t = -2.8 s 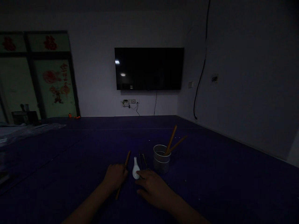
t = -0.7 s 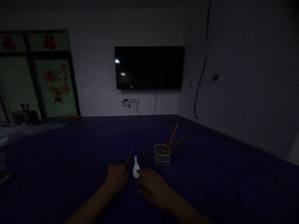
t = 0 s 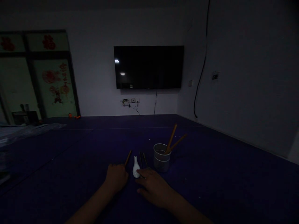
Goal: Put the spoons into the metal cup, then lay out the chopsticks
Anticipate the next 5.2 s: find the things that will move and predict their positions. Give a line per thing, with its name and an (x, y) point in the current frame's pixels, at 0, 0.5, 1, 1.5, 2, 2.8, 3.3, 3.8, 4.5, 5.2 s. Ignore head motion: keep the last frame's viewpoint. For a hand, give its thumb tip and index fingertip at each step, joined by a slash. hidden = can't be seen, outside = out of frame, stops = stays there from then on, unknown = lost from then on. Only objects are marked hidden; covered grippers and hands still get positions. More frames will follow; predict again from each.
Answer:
pair of wooden chopsticks: (125, 166) (125, 165) (133, 158) (137, 163) (140, 167) (196, 155) (178, 145) (173, 145) stops
left hand: (125, 172)/(123, 173) (124, 171)/(123, 173) (129, 166)/(129, 168) (133, 169)/(133, 173) (135, 172)/(134, 177) (135, 169)/(137, 165) (134, 169)/(136, 167) (135, 172)/(137, 172) stops
right hand: (138, 193)/(134, 185) (138, 193)/(134, 184) (137, 193)/(133, 184) (137, 191)/(134, 183) (136, 179)/(136, 174) (191, 151)/(179, 152) (176, 141)/(173, 148) (171, 144)/(172, 152) (169, 144)/(174, 155) (163, 166)/(163, 170)

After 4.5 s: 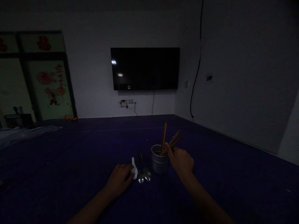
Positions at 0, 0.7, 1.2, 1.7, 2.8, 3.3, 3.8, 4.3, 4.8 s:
left hand: (132, 173)/(134, 172) (133, 174)/(134, 171) (133, 176)/(135, 169) (134, 179)/(135, 167) stops
right hand: (165, 144)/(171, 155) (160, 166)/(159, 170) (134, 187)/(131, 180) (135, 188)/(131, 183) stops

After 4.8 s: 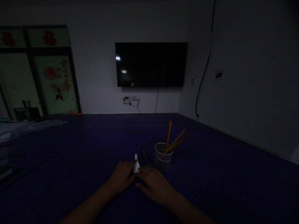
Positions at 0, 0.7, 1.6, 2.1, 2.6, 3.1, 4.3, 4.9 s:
left hand: (136, 174)/(138, 163) (136, 175)/(138, 163) (137, 175)/(136, 163) (137, 173)/(133, 171) stops

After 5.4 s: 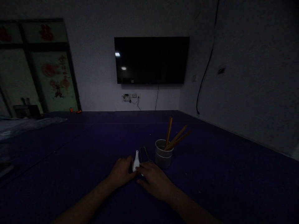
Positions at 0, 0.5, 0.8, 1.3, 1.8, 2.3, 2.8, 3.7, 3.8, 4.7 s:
white ceramic soup spoon: (136, 162) (136, 163) (136, 161) (136, 160) (137, 159) (136, 160) (139, 155) (136, 158) (136, 158) (168, 139)
left hand: (137, 171)/(133, 168) (138, 171)/(134, 168) (138, 171)/(134, 167) (138, 173)/(134, 166) (139, 173)/(138, 172) (137, 169)/(135, 174) (136, 164)/(135, 167) (129, 153)/(132, 157) (129, 152)/(131, 156) (136, 162)/(138, 163)
right hand: (139, 183)/(135, 171) (138, 183)/(135, 172) (139, 183)/(134, 170) (139, 183)/(133, 168) (139, 183)/(133, 167) (138, 183)/(133, 167) (144, 168)/(137, 158) (148, 162)/(141, 157) (147, 163)/(140, 157) (174, 145)/(172, 142)

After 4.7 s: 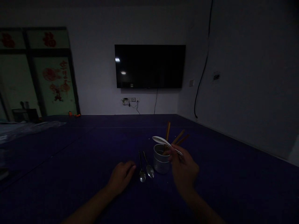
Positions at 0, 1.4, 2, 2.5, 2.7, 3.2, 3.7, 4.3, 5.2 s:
white ceramic soup spoon: (166, 143) hidden hidden hidden hidden hidden (163, 153) stops
left hand: (135, 167)/(137, 168) (136, 171)/(134, 179) (137, 173)/(134, 181) (138, 174)/(134, 182) (138, 174)/(135, 182) (138, 174)/(135, 182) (137, 175)/(134, 183) (139, 175)/(137, 181) (138, 176)/(137, 181)
right hand: (172, 149)/(170, 146) (162, 149)/(161, 149) (161, 151)/(160, 152) (162, 153)/(161, 154) (161, 152)/(161, 153) (160, 152)/(161, 146) (134, 188)/(130, 182) (134, 188)/(134, 188) (143, 174)/(144, 178)

